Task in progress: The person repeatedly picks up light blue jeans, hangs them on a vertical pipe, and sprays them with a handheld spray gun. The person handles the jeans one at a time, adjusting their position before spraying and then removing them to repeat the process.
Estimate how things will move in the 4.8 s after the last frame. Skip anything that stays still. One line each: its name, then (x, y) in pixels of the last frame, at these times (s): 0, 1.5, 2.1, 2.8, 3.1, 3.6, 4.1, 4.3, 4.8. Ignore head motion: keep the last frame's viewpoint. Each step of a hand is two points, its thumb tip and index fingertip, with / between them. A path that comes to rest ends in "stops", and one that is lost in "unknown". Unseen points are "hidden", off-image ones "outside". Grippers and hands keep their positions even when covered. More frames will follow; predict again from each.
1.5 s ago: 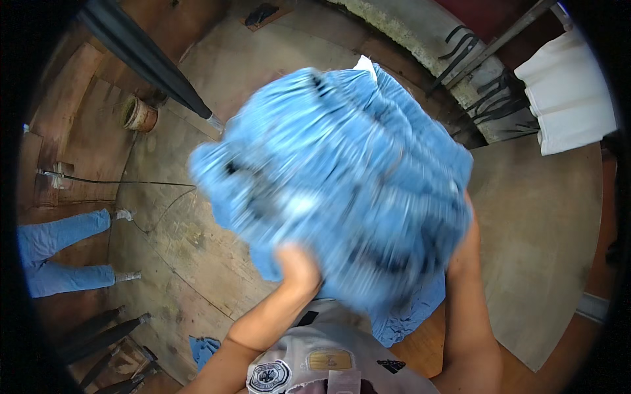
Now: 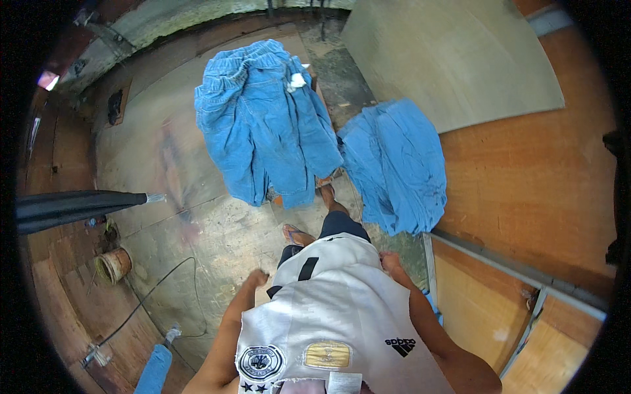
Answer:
light blue jeans with elastic waist: (394, 165) (406, 162) (380, 189) (248, 102) (253, 109) stops
left hand: (270, 277)/(263, 277) (304, 321)/(301, 323) (337, 242)/(317, 233) (183, 143)/(153, 140) (286, 279)/(279, 277) (335, 331)/(334, 330) (246, 361)/(245, 357) (230, 378)/(230, 374) (217, 372)/(216, 370)
right hand: (381, 253)/(377, 256) (434, 181)/(431, 184) (423, 231)/(420, 210) (295, 40)/(306, 21) (340, 171)/(340, 164) (254, 223)/(257, 224) (166, 337)/(166, 334) (156, 332)/(156, 326) (160, 313)/(161, 307)

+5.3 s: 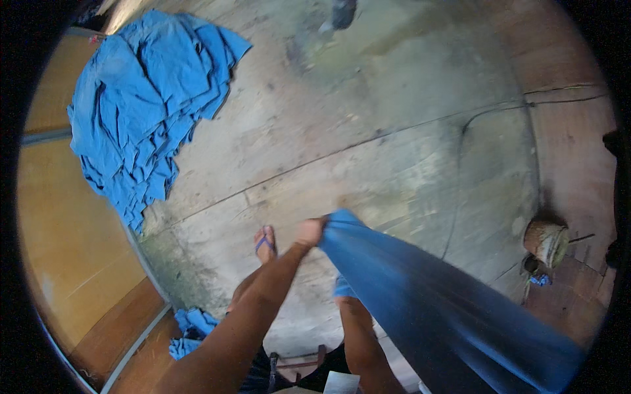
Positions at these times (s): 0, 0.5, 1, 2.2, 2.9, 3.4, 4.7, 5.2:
light blue jeans with elastic waist: outside outside outside outside outside outside (415, 334) (402, 284)
light blue jeans with faded thighs: (444, 305) (82, 313) hidden hidden hidden hidden hidden hidden
left hand: (302, 229)/(298, 226) (191, 257)/(194, 270) unknown
right hand: (373, 302)/(365, 299) (329, 269)/(327, 269) unknown

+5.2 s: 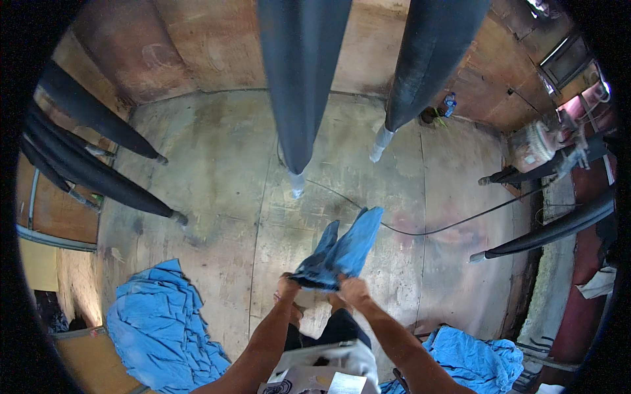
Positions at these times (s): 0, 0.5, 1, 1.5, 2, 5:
light blue jeans with elastic waist: (335, 258) (334, 246) (259, 244) (297, 233) (353, 150) outside
black inflatable leg form: (365, 59) (365, 59) (365, 59) (365, 59) (365, 59) outside
left hand: (299, 281)/(295, 279) (321, 234)/(315, 236) (221, 243)/(222, 246) (244, 203)/(243, 213) (262, 47)/(260, 73) unknown
right hand: (342, 287)/(345, 283) (352, 225)/(355, 228) (277, 225)/(278, 223) (344, 215)/(348, 218) (461, 86)/(457, 100) unknown

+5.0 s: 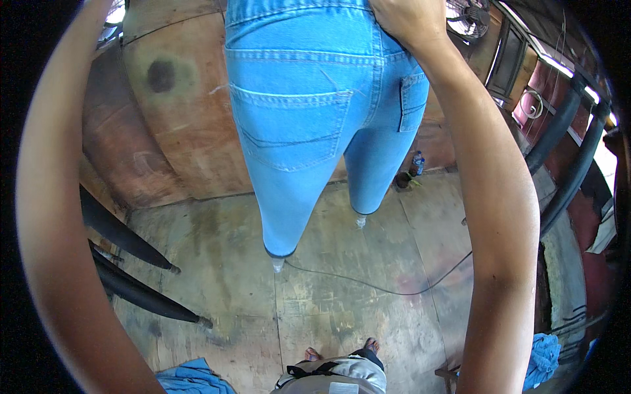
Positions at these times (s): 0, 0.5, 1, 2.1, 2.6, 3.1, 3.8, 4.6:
light blue jeans with elastic waist: (325, 108) (388, 159) (483, 262) (339, 176) (354, 189) (369, 202) (364, 188) (340, 203)
spray gun with canister: (513, 197) (513, 197) (497, 200) (423, 327) (487, 264) (442, 291) (408, 325) (385, 337)
black inflatable leg form: (325, 98) (310, 118) (292, 141) (310, 132) (311, 130) (301, 124) (317, 112) (327, 133)
right hand: outside (536, 129)/(556, 115) (512, 206)/(513, 193) (437, 306)/(432, 303) (514, 302)/(516, 247) (465, 298)/(462, 268) (410, 323)/(410, 300) (389, 355)/(397, 319)

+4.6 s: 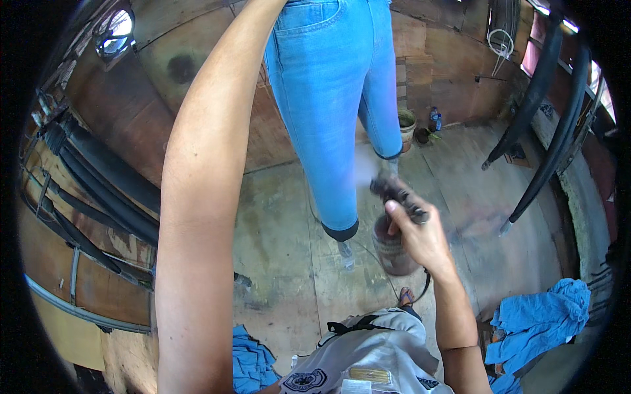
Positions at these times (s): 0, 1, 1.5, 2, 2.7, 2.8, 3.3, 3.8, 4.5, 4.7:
light blue jeans with elastic waist: (333, 94) (311, 84) (316, 92) (327, 81) (325, 81) (325, 77) (322, 80) (324, 79) (332, 82) (326, 85)
spray gun with canister: (396, 222) (439, 240) (471, 155) (470, 168) (456, 191) (444, 173) (424, 163) (440, 135) (430, 153) (410, 205)
black inflatable leg form: (333, 81) (305, 67) (310, 76) (321, 66) (319, 65) (321, 60) (318, 65) (321, 66) (331, 68) (323, 70)
right hand: (389, 206)/(395, 182) (434, 230)/(434, 213) (474, 149)/(472, 118) (471, 155)/(464, 130) (458, 166)/(449, 147) (445, 164)/(438, 135) (426, 152)/(420, 121) (458, 145)/(448, 118) (442, 166)/(435, 120) (407, 193)/(396, 165)

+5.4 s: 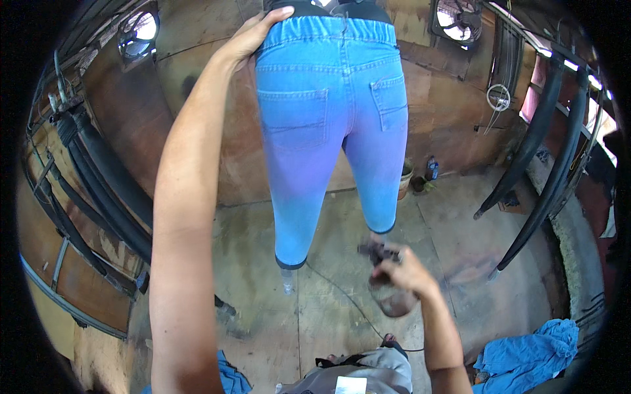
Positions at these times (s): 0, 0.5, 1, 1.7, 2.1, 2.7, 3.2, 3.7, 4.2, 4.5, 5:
light blue jeans with elastic waist: (335, 128) (344, 119) (339, 118) (339, 118) (339, 118) (339, 118) (326, 104) (333, 111) (331, 122) (328, 122) (328, 114)
spray gun with canister: (386, 274) (435, 276) (493, 200) (475, 171) (479, 160) stops
black inflatable leg form: (335, 110) (335, 92) (331, 100) stops
left hand: (293, 10)/(285, 16) outside (497, 63)/(481, 41) (481, 153)/(465, 143) (352, 331)/(345, 330) (322, 323)/(319, 325) (278, 240)/(283, 245) (293, 235)/(295, 243) (300, 245)/(302, 252) (290, 248)/(293, 255) (293, 246)/(295, 252)
right hand: (384, 265)/(374, 248) (434, 271)/(433, 251) (499, 200)/(492, 173) (485, 169)/(479, 165) (495, 185)/(507, 175) (400, 218)/(396, 224) (385, 228)/(383, 234) (392, 232)/(389, 237) (393, 244)/(393, 248) (397, 246)/(395, 252) (393, 254)/(390, 263)

